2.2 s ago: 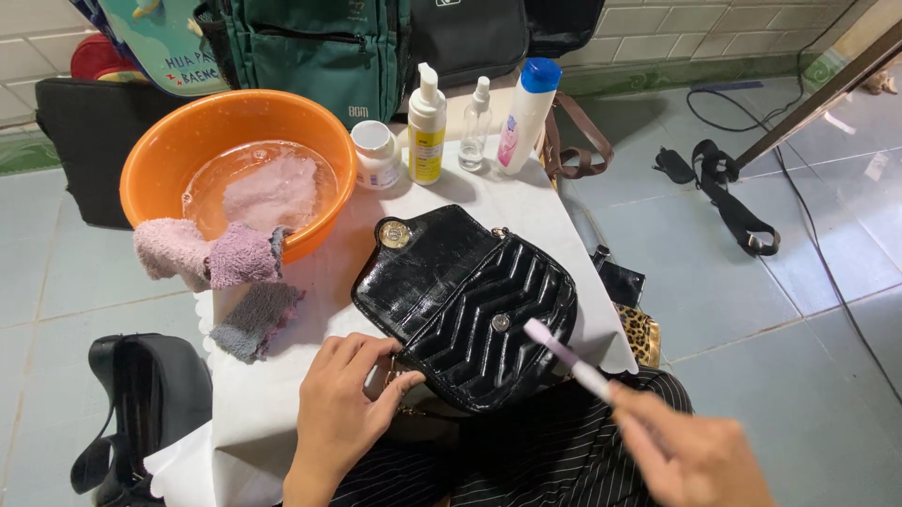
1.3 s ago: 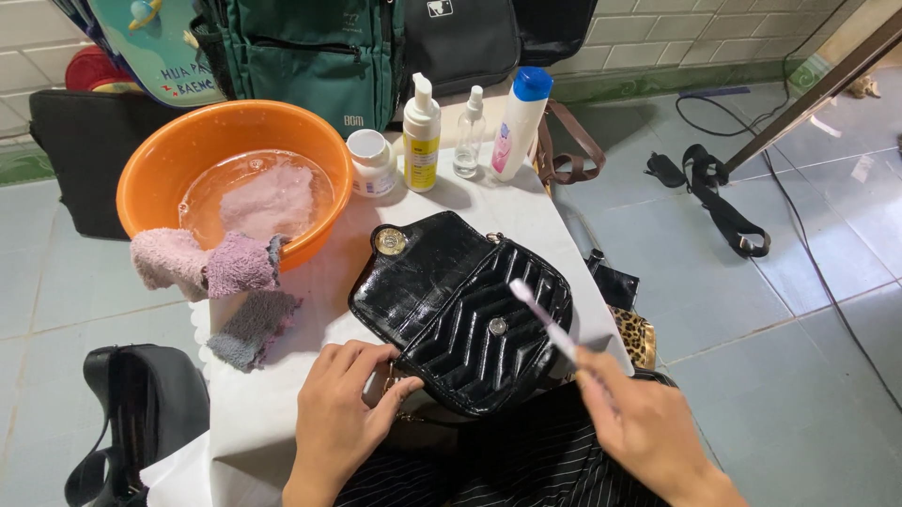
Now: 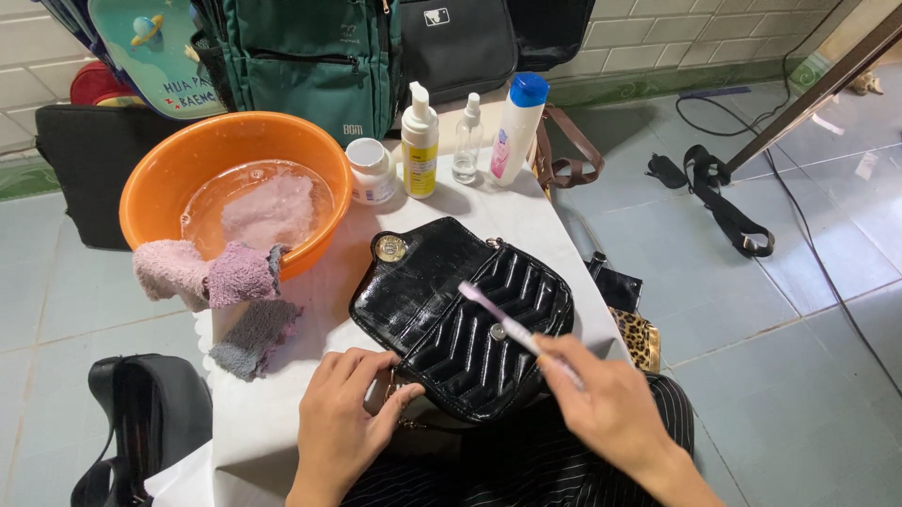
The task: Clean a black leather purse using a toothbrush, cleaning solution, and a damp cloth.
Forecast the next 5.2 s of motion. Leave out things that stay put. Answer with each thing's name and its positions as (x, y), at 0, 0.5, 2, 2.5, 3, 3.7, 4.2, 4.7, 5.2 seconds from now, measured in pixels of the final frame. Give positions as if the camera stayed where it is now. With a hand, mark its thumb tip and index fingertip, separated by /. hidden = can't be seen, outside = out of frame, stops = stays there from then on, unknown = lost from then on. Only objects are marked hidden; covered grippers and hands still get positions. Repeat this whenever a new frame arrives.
white and purple toothbrush: (517, 331) (522, 359) (543, 448) (523, 452) (602, 374) (579, 373) (540, 371) (559, 320) (557, 297)
right hand: (549, 365)/(537, 346) (561, 379)/(543, 359) (586, 474)/(565, 453) (559, 487)/(545, 465) (626, 419)/(612, 391) (613, 408)/(598, 386) (576, 398)/(561, 379) (579, 360)/(570, 340) (574, 342)/(567, 319)

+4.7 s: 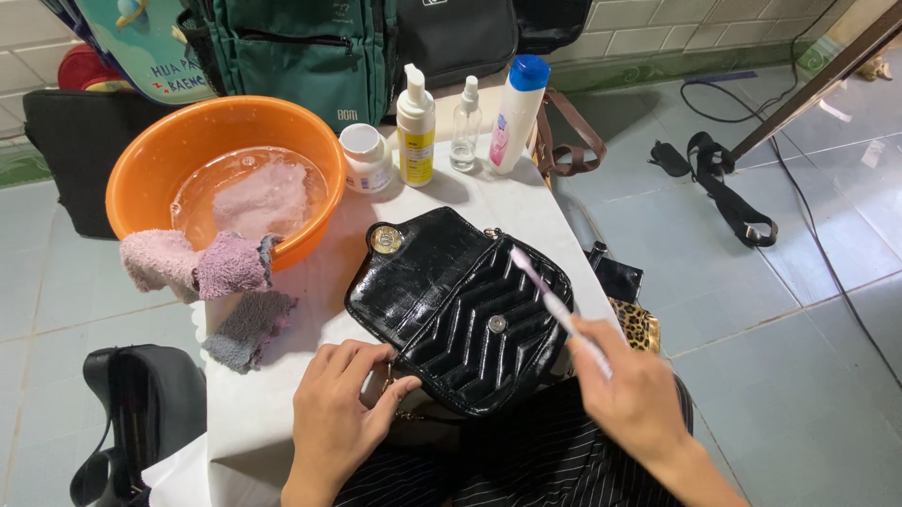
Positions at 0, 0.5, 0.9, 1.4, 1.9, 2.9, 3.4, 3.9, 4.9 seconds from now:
white and purple toothbrush: (558, 310) (556, 286) (542, 335) (584, 349) (539, 338) (496, 379) (537, 369) (514, 400) (519, 353)
right hand: (578, 351)/(570, 330) (573, 332)/(567, 309) (576, 365)/(561, 346) (608, 389)/(596, 359) (560, 391)/(544, 374) (528, 418)/(514, 398) (564, 410)/(546, 388) (552, 425)/(536, 396) (547, 379)/(538, 362)

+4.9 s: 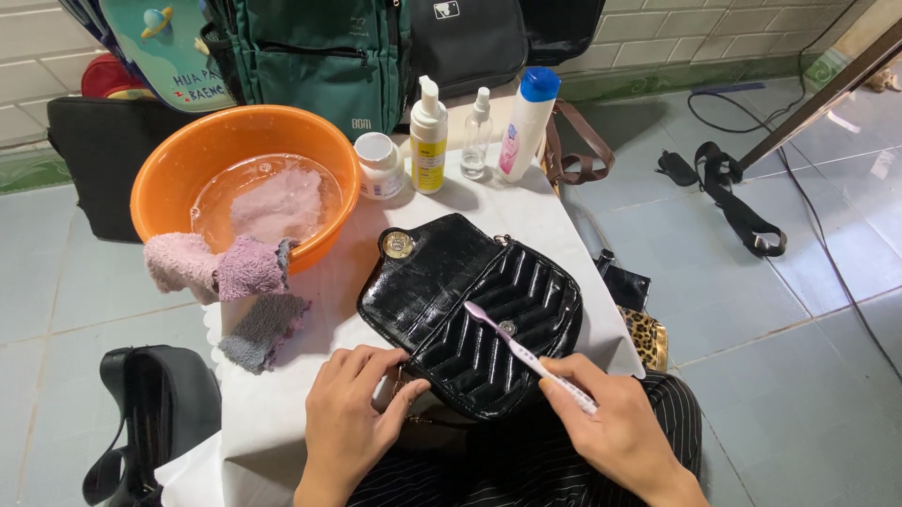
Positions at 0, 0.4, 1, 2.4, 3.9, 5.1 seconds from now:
white and purple toothbrush: (527, 355) (541, 327) (516, 420) (616, 354) (556, 402) (505, 398)
right hand: (554, 381)/(546, 364) (564, 361)/(557, 339) (551, 446)/(539, 428) (641, 396)/(636, 371) (573, 454)/(567, 435) (530, 436)/(519, 414)

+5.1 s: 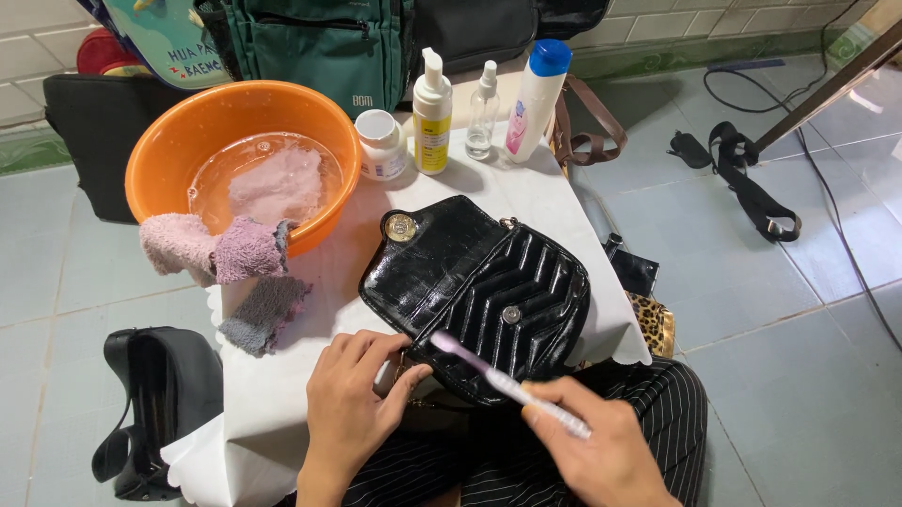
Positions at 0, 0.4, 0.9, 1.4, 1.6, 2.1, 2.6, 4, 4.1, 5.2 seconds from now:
white and purple toothbrush: (507, 383) (557, 367) (599, 361) (574, 367) (548, 398) (555, 368) (615, 353) (576, 396) (601, 360) (536, 384)
right hand: (532, 422)/(522, 399) (582, 405)/(572, 385) (620, 401)/(610, 379) (604, 412)/(592, 386) (589, 426)/(578, 399) (586, 403)/(581, 372) (638, 393)/(633, 359) (607, 432)/(594, 411) (616, 410)/(608, 380) (561, 428)/(550, 401)

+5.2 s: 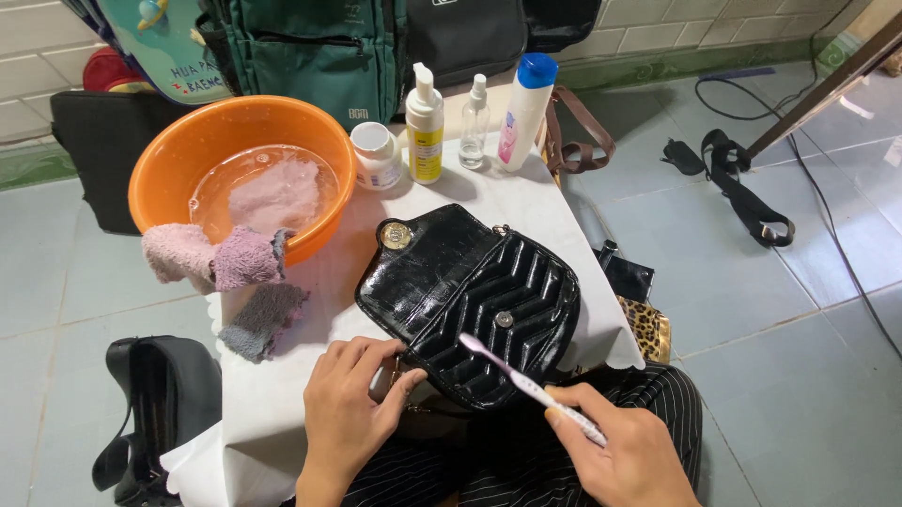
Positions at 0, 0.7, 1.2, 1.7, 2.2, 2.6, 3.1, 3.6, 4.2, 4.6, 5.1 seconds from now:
white and purple toothbrush: (530, 387) (443, 314) (447, 270) (442, 268) (423, 284) (425, 306) (444, 286) (476, 300) (558, 303) (527, 314) (564, 301)
left hand: (419, 371)/(400, 347) (422, 377)/(387, 321) (422, 379)/(384, 318) (422, 378)/(381, 319) (417, 377)/(382, 325) (417, 376)/(383, 327) (418, 374)/(384, 331) (416, 377)/(388, 343) (418, 379)/(396, 342) (416, 380)/(396, 345) (414, 381)/(394, 349)
right hand: (554, 430)/(544, 404) (476, 332)/(474, 323) (473, 286)/(478, 278) (459, 309)/(458, 301) (447, 312)/(442, 300) (454, 329)/(451, 317) (470, 320)/(468, 312) (506, 324)/(499, 316) (577, 347)/(565, 327) (558, 343)/(551, 332) (579, 347)/(571, 335)

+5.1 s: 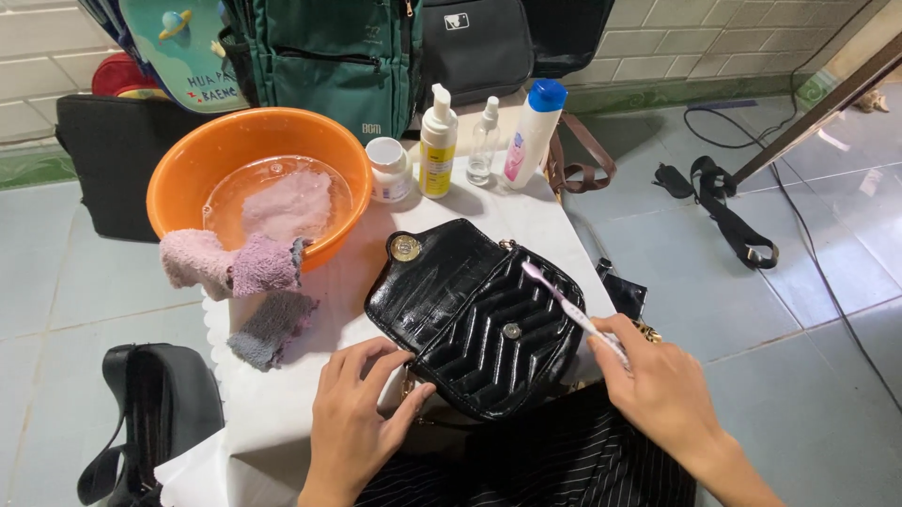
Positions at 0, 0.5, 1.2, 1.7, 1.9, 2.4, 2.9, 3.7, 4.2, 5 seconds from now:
white and purple toothbrush: (575, 313) (504, 407) (494, 381) (488, 411) (544, 350) (521, 358) (579, 310) (596, 381) (609, 389) (562, 427)
black quilted leather purse: (478, 318) (479, 318) (481, 314) (483, 317) (484, 319) (481, 318) (484, 320) (480, 318) (536, 283) (538, 283)
left hand: (430, 388)/(411, 357) (431, 387)/(411, 360) (431, 384)/(410, 357) (434, 386)/(412, 360) (433, 385)/(412, 361) (432, 384)/(412, 360) (434, 385)/(413, 360) (434, 386)/(413, 362) (583, 386)/(574, 346) (460, 348)/(447, 306)
right hand: (591, 357)/(582, 346) (546, 421)/(531, 409) (526, 417)/(515, 398) (524, 435)/(511, 416) (561, 392)/(552, 369) (553, 380)/(543, 360) (594, 353)/(593, 329) (624, 415)/(609, 392) (621, 435)/(622, 407) (578, 473)/(583, 421)

